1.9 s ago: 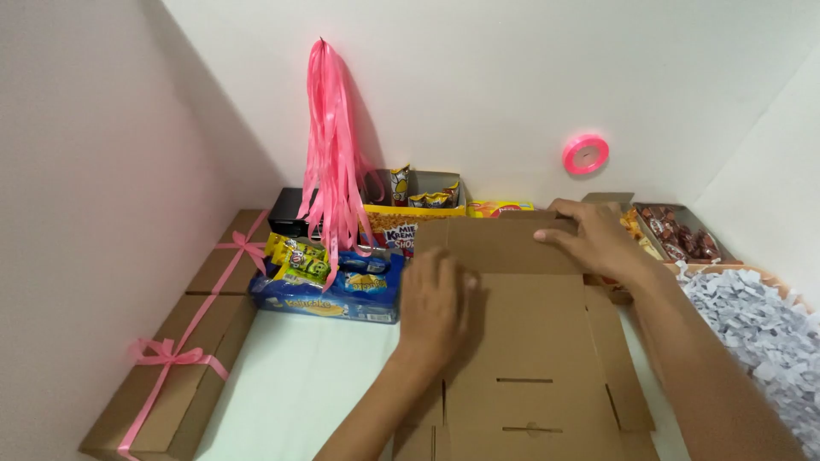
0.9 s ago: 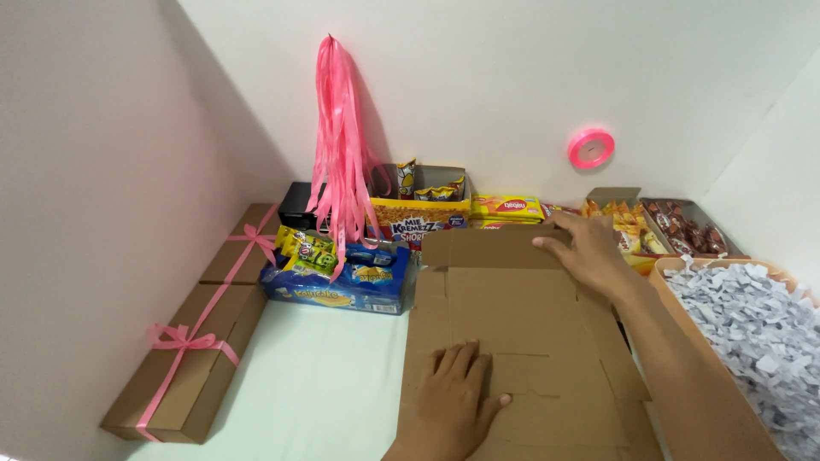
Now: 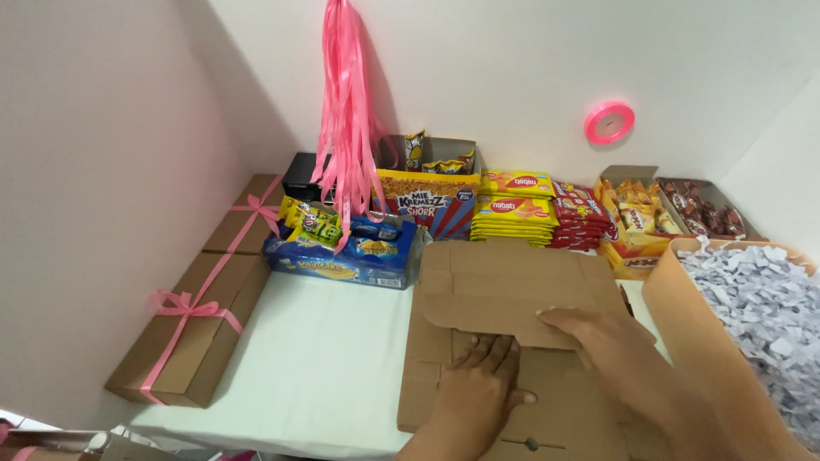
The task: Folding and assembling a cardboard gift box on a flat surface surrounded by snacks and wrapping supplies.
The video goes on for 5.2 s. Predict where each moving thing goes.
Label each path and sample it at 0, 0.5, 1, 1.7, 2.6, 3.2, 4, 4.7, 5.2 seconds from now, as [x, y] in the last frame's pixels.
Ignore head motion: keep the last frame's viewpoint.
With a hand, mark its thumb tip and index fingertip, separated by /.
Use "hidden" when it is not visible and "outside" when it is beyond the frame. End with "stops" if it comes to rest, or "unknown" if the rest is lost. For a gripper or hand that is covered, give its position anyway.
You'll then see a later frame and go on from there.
left hand: [533, 397]/[514, 344] [522, 353]/[490, 367] [472, 317]/[456, 282] [458, 315]/[452, 282] [451, 288]/[454, 258] [456, 288]/[462, 276] [452, 289]/[457, 276] [450, 290]/[461, 276] [453, 291]/[458, 270]
right hand: [590, 345]/[541, 315] [587, 365]/[531, 332] [552, 342]/[570, 303] [482, 306]/[487, 270] [457, 301]/[458, 272] [548, 307]/[570, 277] [519, 309]/[533, 284] [455, 310]/[462, 285] [552, 315]/[582, 287]

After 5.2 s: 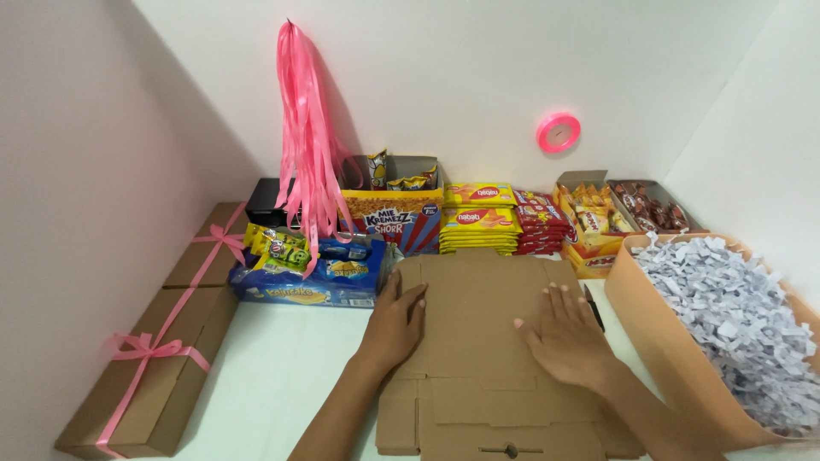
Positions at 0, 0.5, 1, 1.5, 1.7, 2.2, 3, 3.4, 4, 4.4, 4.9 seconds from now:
flat brown cardboard box blank: [497, 361] [496, 350] [493, 353] [497, 346] [493, 345] stops
left hand: [423, 304]/[426, 283] [418, 302]/[423, 280] [420, 303]/[420, 280] [419, 305]/[426, 285] [417, 306]/[425, 285] [420, 307]/[427, 285] [418, 306]/[427, 285] [431, 303]/[434, 293] [438, 309]/[439, 292] stops
right hand: [519, 320]/[545, 290] [422, 320]/[425, 289] [509, 317]/[525, 284] [421, 317]/[428, 287] [435, 317]/[445, 283] [499, 309]/[514, 280] [515, 313]/[529, 284] [500, 312]/[515, 282] [474, 328]/[486, 288] [511, 402]/[505, 344] [499, 383]/[499, 366]

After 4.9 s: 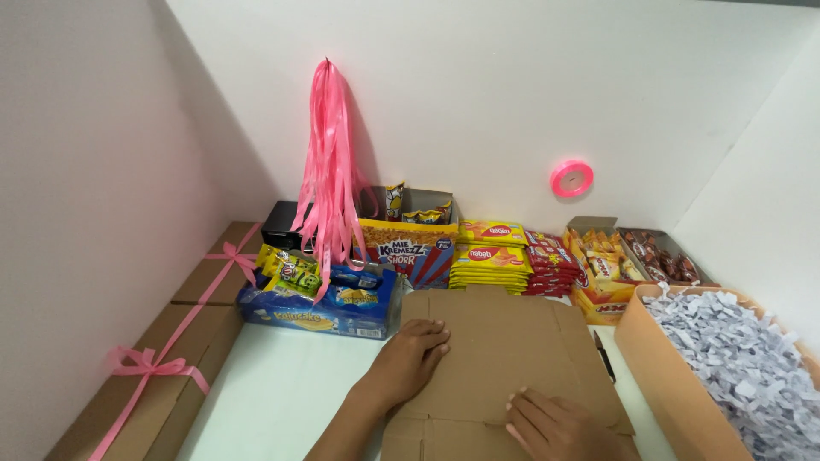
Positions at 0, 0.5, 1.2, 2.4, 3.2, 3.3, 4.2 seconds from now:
flat brown cardboard box blank: [500, 385] [497, 382] [498, 377] [502, 367] [502, 361] [501, 360] [502, 369]
left hand: [446, 349]/[451, 331] [411, 297]/[448, 325] [441, 332]/[408, 286] [435, 334]/[438, 308] [443, 334]/[445, 310] [442, 336]/[445, 310] [429, 327]/[440, 301]
right hand: [508, 429]/[508, 411] [522, 354]/[529, 364] [482, 297]/[503, 282] [452, 337]/[462, 291] [457, 333]/[466, 291] [458, 332]/[470, 288] [437, 318]/[444, 294]

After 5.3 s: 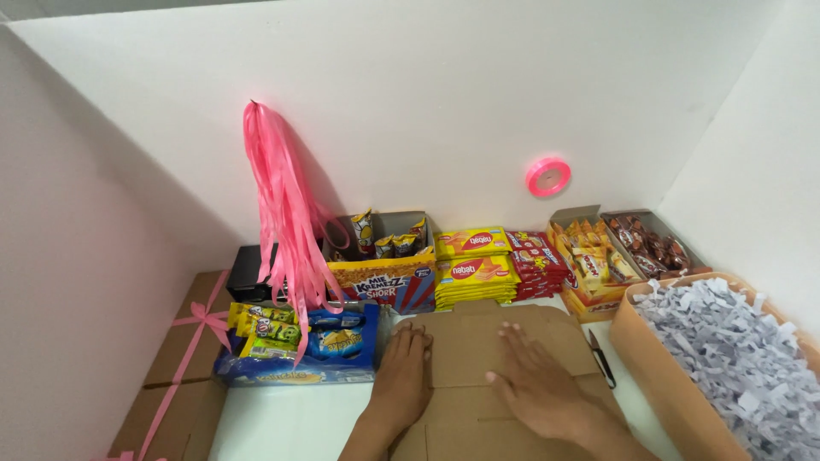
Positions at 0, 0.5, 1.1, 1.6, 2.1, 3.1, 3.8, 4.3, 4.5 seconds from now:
right hand: [490, 374]/[502, 332] [453, 370]/[466, 334] [529, 354]/[545, 333] [523, 361]/[539, 324] [439, 384]/[437, 344] [503, 369]/[511, 332] [446, 371]/[455, 332] [483, 358]/[501, 325] [437, 366]/[440, 335]

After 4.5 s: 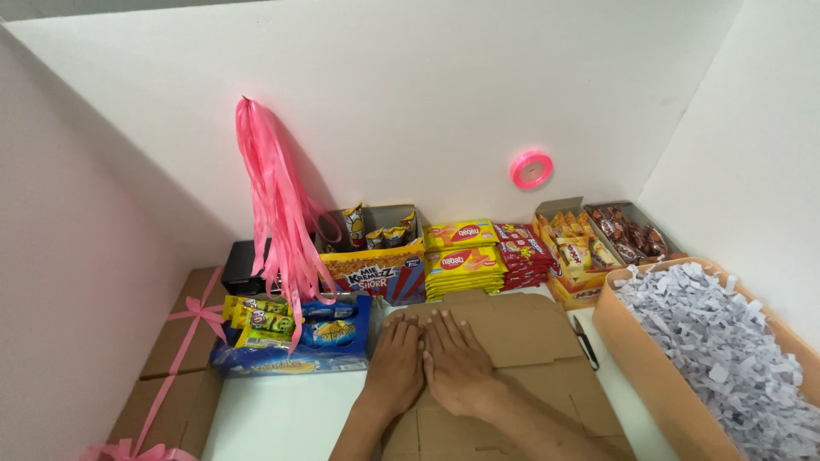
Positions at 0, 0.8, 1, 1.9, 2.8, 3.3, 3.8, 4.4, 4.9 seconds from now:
left hand: [419, 348]/[423, 325] [419, 348]/[422, 334] [420, 354]/[421, 327] [422, 354]/[422, 335] [531, 349]/[534, 312] [529, 323]/[533, 308] [510, 323]/[512, 318] [528, 352]/[521, 322] [526, 350]/[524, 322]
right hand: [425, 351]/[428, 323] [450, 347]/[464, 314] [424, 356]/[427, 325] [430, 360]/[437, 323] [533, 352]/[569, 326] [537, 352]/[561, 312] [538, 361]/[531, 335] [551, 381]/[539, 359] [533, 341]/[523, 333]

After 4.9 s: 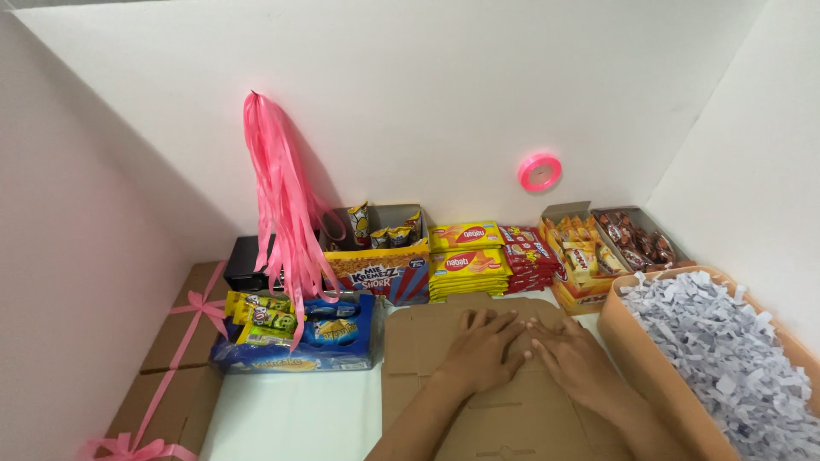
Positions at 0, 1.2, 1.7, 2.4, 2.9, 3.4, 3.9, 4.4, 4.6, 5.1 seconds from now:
right hand: [536, 345]/[526, 336] [553, 375]/[540, 355] [543, 363]/[527, 347] [536, 346]/[526, 326] [536, 347]/[526, 325] [550, 380]/[537, 355] [546, 369]/[530, 347] [535, 332]/[528, 316] [542, 353]/[531, 332] [532, 348]/[529, 324]

